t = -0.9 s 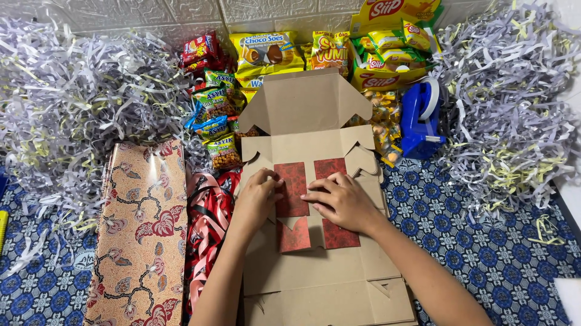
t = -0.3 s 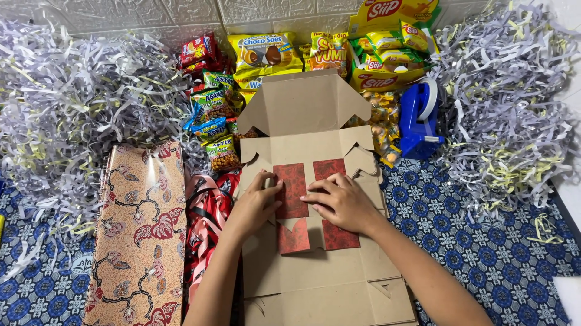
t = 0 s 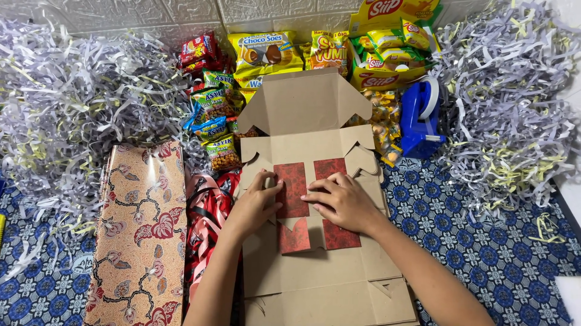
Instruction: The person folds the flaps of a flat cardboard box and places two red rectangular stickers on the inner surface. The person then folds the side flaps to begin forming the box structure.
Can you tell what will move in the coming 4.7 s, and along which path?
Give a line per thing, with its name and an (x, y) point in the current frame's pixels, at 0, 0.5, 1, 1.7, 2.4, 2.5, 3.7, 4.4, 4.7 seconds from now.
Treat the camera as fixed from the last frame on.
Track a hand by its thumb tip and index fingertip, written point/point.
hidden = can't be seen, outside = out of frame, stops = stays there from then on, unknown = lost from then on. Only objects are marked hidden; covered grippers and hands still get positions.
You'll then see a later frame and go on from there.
left hand: (281, 207)/(283, 187) (281, 213)/(283, 186) (282, 219)/(282, 185) (268, 178)/(275, 169) (275, 167)/(272, 168) (275, 169)/(273, 169) (278, 174)/(274, 173) (281, 183)/(276, 173) (280, 186)/(276, 173)

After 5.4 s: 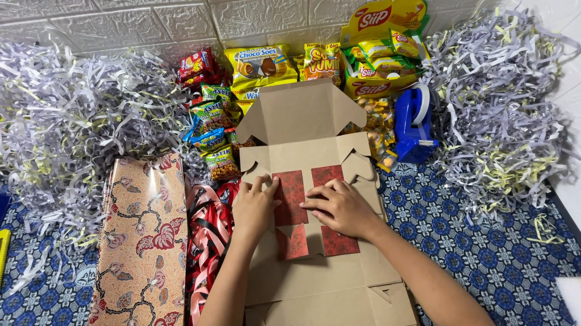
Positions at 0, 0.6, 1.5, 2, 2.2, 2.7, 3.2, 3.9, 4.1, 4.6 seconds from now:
left hand: (278, 203)/(276, 182) (280, 210)/(274, 183) (281, 216)/(275, 190) (279, 224)/(277, 196) (279, 224)/(277, 196) (285, 214)/(273, 190) (293, 196)/(269, 172) (275, 200)/(275, 171) (260, 188)/(281, 155) (274, 167)/(290, 138)
right hand: (313, 212)/(307, 206) (313, 213)/(307, 207) (313, 214)/(307, 208) (313, 214)/(307, 208) (313, 214)/(307, 208) (327, 199)/(322, 198) (351, 163)/(354, 144) (364, 163)/(351, 152) (359, 177)/(356, 175) (325, 210)/(325, 211)

